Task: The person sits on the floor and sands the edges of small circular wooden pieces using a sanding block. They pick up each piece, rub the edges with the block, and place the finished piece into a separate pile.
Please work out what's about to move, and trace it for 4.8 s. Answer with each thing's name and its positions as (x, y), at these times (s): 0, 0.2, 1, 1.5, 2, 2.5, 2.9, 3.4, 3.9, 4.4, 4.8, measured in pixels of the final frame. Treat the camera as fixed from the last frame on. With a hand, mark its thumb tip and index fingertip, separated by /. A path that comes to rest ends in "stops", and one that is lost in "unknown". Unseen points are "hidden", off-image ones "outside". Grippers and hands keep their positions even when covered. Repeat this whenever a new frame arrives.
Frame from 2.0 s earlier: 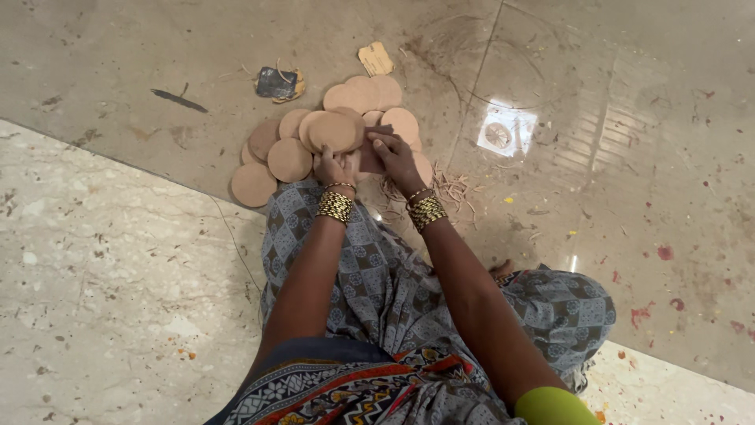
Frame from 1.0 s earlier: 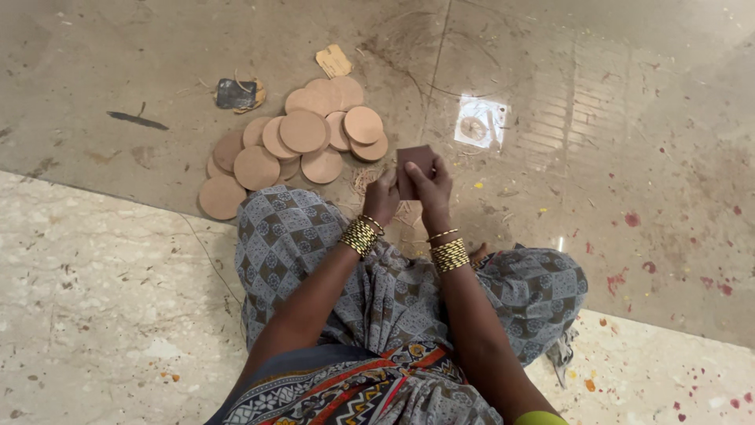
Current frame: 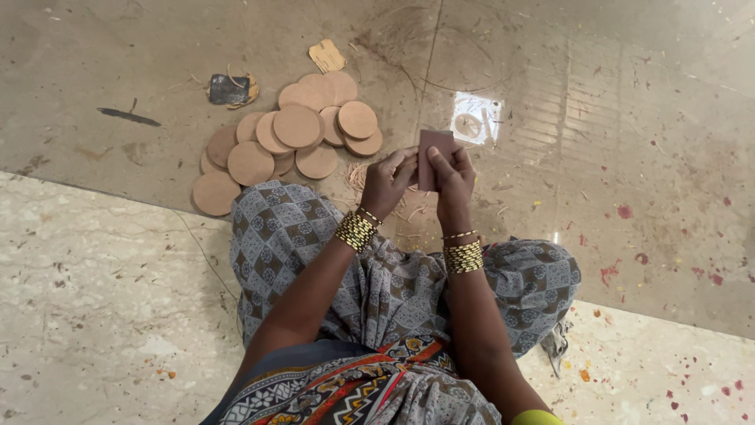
dark brown sanding block: (435, 158) (439, 164) (446, 156) (420, 158) (453, 158) (477, 152) (420, 185) (367, 141) (358, 158) (375, 161) (380, 151)
round wooden disc: (410, 159) (412, 164) (403, 153) (411, 153) (419, 153) (428, 154) (392, 181) (319, 129) (339, 111) stops
round wooden disc: (250, 163) (250, 163) (250, 163) (250, 163) (250, 163) (250, 163) (250, 163) (250, 163) (250, 161) (288, 166) (358, 154)
round wooden disc: (297, 125) (297, 125) (297, 125) (297, 125) (297, 125) (297, 125) (297, 125) (297, 125) (297, 125) (294, 126) (296, 98)
round wooden disc: (275, 132) (275, 132) (275, 132) (275, 132) (275, 132) (275, 132) (275, 132) (275, 132) (275, 132) (274, 133) (311, 137)
left hand: (413, 163)/(414, 149) (410, 164)/(411, 148) (386, 140)/(394, 136) (401, 147)/(405, 145) (405, 151)/(406, 147) (431, 173)/(419, 154) (399, 174)/(396, 173) (325, 127)/(311, 125) (263, 146)/(235, 147) (302, 166)/(256, 146) (370, 149)/(361, 150)
right hand: (435, 152)/(437, 147) (446, 153)/(438, 158) (445, 157)/(460, 144) (421, 156)/(436, 142) (458, 155)/(453, 154) (479, 150)/(480, 141) (417, 174)/(417, 177) (362, 129)/(365, 124) (353, 149)/(355, 153) (372, 151)/(370, 152) (376, 147)/(382, 142)

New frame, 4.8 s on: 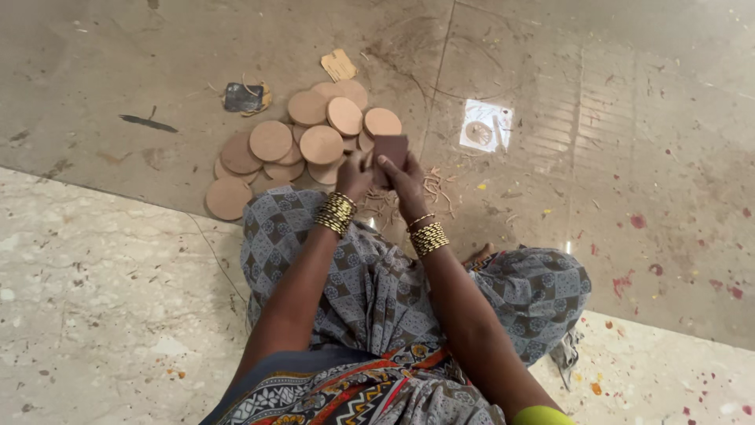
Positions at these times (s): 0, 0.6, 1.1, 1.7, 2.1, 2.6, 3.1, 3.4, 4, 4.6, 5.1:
dark brown sanding block: (389, 158) (439, 134) (452, 159) (448, 169) (439, 162) (438, 163) (457, 159) (472, 160) (426, 174) (451, 156) (459, 164)
round wooden disc: (367, 161) (420, 150) (419, 158) (418, 159) (417, 171) (413, 182) (420, 167) (428, 160) (428, 154) (432, 163) (426, 173)
left hand: (379, 156)/(370, 157) (402, 156)/(401, 141) (407, 164)/(400, 156) (403, 139)/(418, 134) (386, 128)/(427, 129) (398, 139)/(433, 143) (430, 180)/(431, 162) (431, 169)/(432, 151) (380, 126)/(419, 128) (429, 165)/(435, 153) (435, 178)/(429, 167)
right hand: (386, 154)/(391, 148) (443, 144)/(446, 128) (461, 159)/(456, 161) (432, 171)/(446, 160) (433, 167)/(451, 153) (434, 166)/(443, 156) (452, 157)/(459, 149) (475, 153)/(466, 155) (414, 180)/(433, 165) (441, 155)/(454, 142) (450, 156)/(457, 150)

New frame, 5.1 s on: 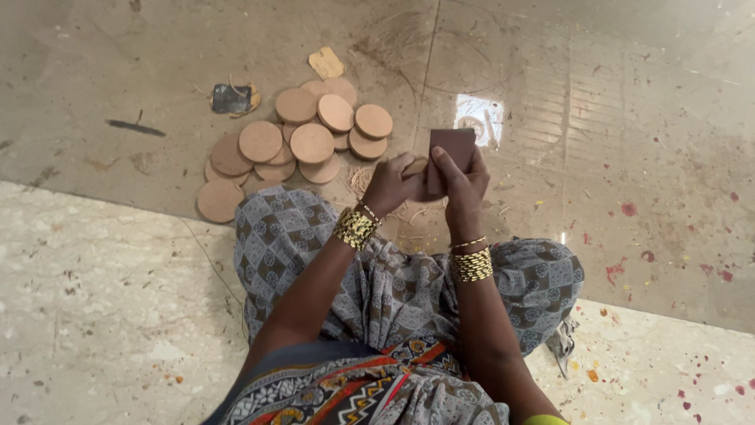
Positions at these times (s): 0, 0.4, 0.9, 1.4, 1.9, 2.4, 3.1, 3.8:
dark brown sanding block: (449, 158) (456, 161) (439, 172) (453, 165) (417, 184) (370, 154) (346, 134) (367, 160)
round wooden disc: (418, 169) (416, 174) (404, 164) (408, 160) (399, 167) (351, 141) (318, 124) (301, 102)
round wooden disc: (295, 105) (295, 105) (295, 105) (295, 105) (295, 105) (295, 105) (280, 94) (258, 64)
round wooden disc: (311, 143) (311, 143) (311, 143) (311, 143) (311, 143) (311, 143) (308, 141) (290, 120)
left hand: (427, 173)/(421, 163) (414, 166)/(410, 157) (383, 155)/(393, 146) (401, 163)/(406, 156) (395, 167)/(396, 162) (347, 147)/(344, 150) (307, 140)/(309, 150) (333, 134)/(334, 140)
right hand: (441, 151)/(448, 144) (458, 150)/(453, 148) (444, 166)/(438, 162) (447, 166)/(457, 156) (413, 180)/(414, 171) (363, 146)/(361, 141) (336, 121)/(332, 116) (361, 148)/(359, 143)

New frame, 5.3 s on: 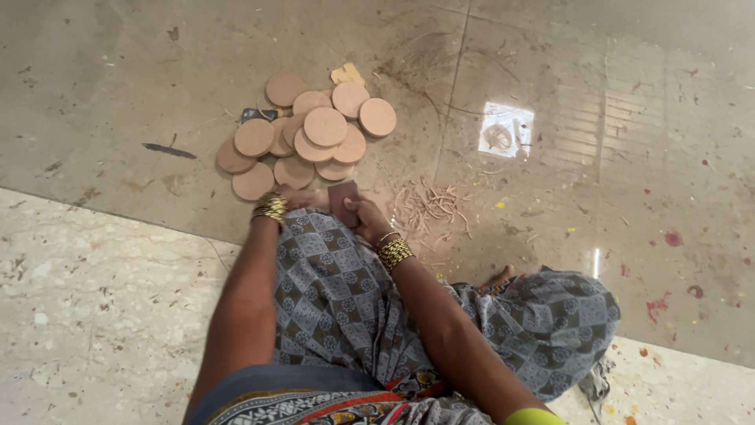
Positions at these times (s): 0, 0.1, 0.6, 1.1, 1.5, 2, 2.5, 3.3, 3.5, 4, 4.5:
dark brown sanding block: (343, 202) (350, 198) (425, 178) (432, 190) (468, 181) (482, 183) (464, 190) (481, 194) (486, 195) (483, 194) (472, 191)
round wooden disc: (309, 201) (319, 195) (355, 151) (380, 156) (416, 177) (422, 169) (433, 206) (450, 208) (451, 209) (447, 201) (433, 200)
left hand: (328, 193)/(313, 205) (342, 185)/(328, 199) (358, 135)/(357, 147) (382, 155)/(377, 152) (415, 181)/(411, 166) (422, 172)/(416, 153) (436, 199)/(443, 185) (444, 203)/(448, 191) (443, 198)/(442, 191) (438, 194)/(439, 178) (433, 187)/(432, 172)
right hand: (336, 185)/(331, 179) (349, 186)/(347, 185) (423, 165)/(421, 162) (431, 180)/(431, 173) (461, 181)/(470, 170) (477, 182)/(488, 168) (468, 185)/(471, 178) (488, 186)/(475, 188) (494, 189)/(479, 190) (492, 190)/(479, 190) (476, 186)/(471, 187)

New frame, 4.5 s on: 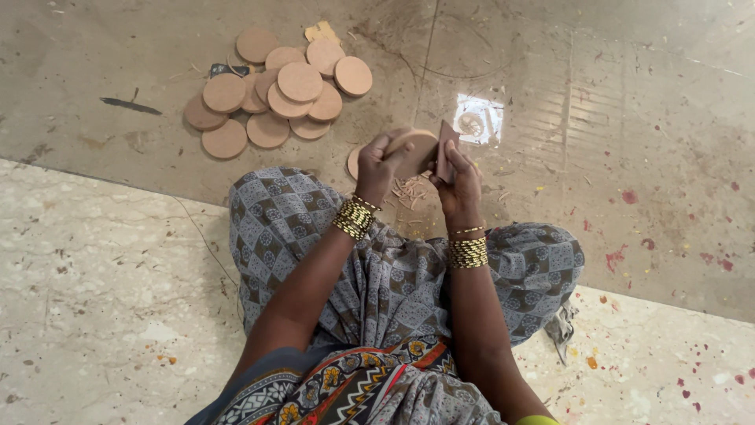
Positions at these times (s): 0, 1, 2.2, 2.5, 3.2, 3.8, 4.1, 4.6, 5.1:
dark brown sanding block: (447, 150) (437, 168) (354, 112) (410, 134) (448, 137) (467, 132) (431, 136) (426, 149) (414, 132)
round wooden disc: (410, 153) (410, 172) (330, 107) stops
round wooden disc: (365, 163) (365, 163) (356, 160) (374, 148) (422, 131) (420, 145) (414, 143) (417, 157) (432, 151)
left hand: (410, 144)/(409, 130) (392, 149)/(395, 150) (374, 170)/(353, 150) (376, 148)/(364, 147) (413, 144)/(412, 136) (404, 155)/(400, 146) (413, 155)/(413, 145) (404, 141)/(412, 134) (408, 124)/(408, 133)
right hand: (451, 145)/(446, 147) (430, 166)/(437, 158) (343, 101)/(345, 97) (405, 123)/(406, 121) (442, 132)/(469, 118) (468, 122)/(460, 115) (424, 139)/(453, 119) (433, 149)/(440, 138) (446, 150)/(454, 137)

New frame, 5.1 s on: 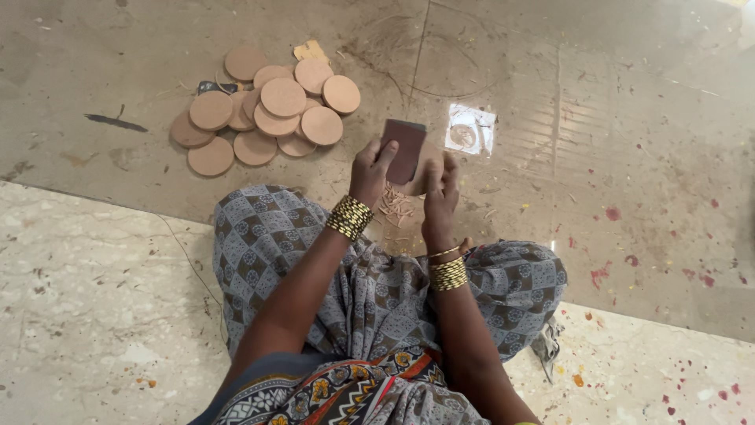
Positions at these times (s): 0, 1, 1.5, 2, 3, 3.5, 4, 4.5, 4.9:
dark brown sanding block: (401, 150) (393, 152) (402, 157) (401, 167) (394, 157) (399, 163) (400, 169) (391, 155) (394, 153)
round wooden disc: (416, 173) (442, 162) (434, 168) (437, 162) (428, 174) (432, 166) (437, 167) stops
left hand: (396, 142)/(396, 151) (398, 145)/(398, 140) (412, 159)/(406, 148) (409, 165)/(407, 158) (404, 155)/(403, 146) (410, 162)/(405, 149) (410, 169)/(405, 155) (404, 158)/(403, 149) (404, 152)/(402, 143)
right hand: (433, 168)/(441, 155) (450, 170)/(452, 153) (431, 178)/(433, 160) (442, 174)/(439, 159) (433, 179)/(441, 155) stops

